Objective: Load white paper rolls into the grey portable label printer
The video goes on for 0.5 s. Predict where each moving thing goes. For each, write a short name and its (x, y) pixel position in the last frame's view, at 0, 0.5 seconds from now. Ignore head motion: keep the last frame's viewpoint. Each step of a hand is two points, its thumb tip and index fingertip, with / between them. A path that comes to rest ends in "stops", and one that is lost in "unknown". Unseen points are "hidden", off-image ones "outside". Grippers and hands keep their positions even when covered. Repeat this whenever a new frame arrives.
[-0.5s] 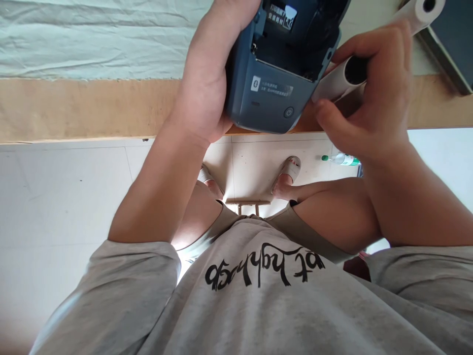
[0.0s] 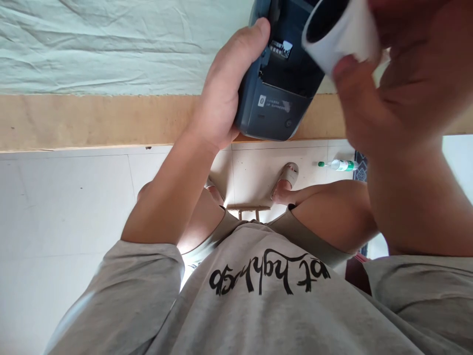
white paper roll with wide core: (341, 35) (293, 35)
left hand: (263, 3)/(271, 55) (275, 32)/(281, 35)
right hand: (358, 79)/outside (318, 79)/(313, 63)

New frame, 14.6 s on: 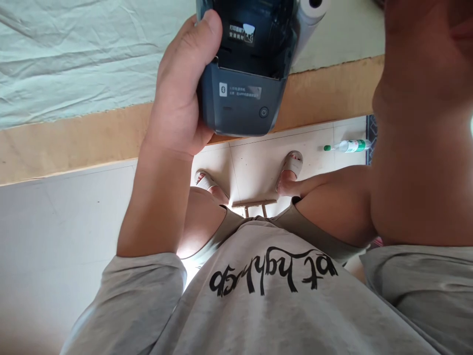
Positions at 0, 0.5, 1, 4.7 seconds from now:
grey portable label printer: (245, 64) (239, 66) (240, 68) (233, 58)
white paper roll with wide core: hidden (253, 7) (247, 29) (237, 97)
left hand: (212, 7)/(234, 43) (208, 12)/(230, 38) outside/(234, 41) (177, 11)/(216, 8)

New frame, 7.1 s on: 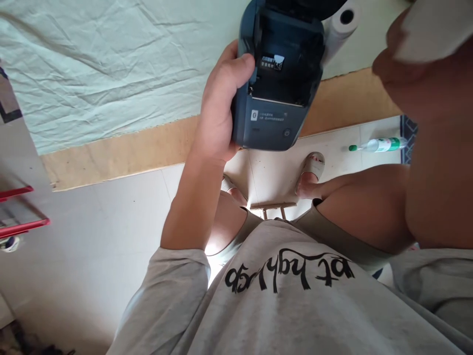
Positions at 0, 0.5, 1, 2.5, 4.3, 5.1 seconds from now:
white paper roll with narrow core: (337, 32) (337, 32) (337, 32) (300, 39) (277, 119) (281, 118)
left hand: (248, 47)/(274, 53) (249, 43)/(280, 51) (249, 43)/(285, 34) (248, 45)/(270, 57) (273, 73)/(276, 40) (251, 67)/(283, 50)

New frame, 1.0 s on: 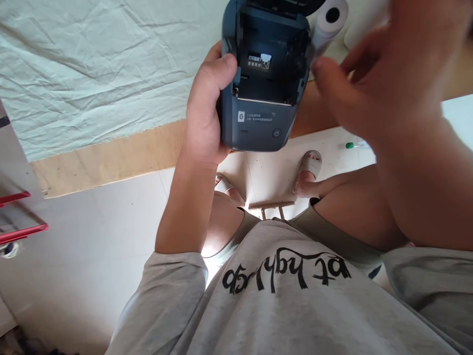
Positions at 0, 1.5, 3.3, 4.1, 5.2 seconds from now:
grey portable label printer: (263, 79) (260, 83) (267, 86) stops
white paper roll with narrow core: (327, 26) (282, 42) (264, 121) (264, 121) (275, 74)
left hand: (231, 47)/(268, 37) (230, 49)/(254, 60) (258, 77)/(259, 43) (235, 70)/(265, 54) (227, 52)/(268, 53)
right hand: (346, 64)/outside (299, 87)/(289, 16) (288, 91)/(288, 16) unknown

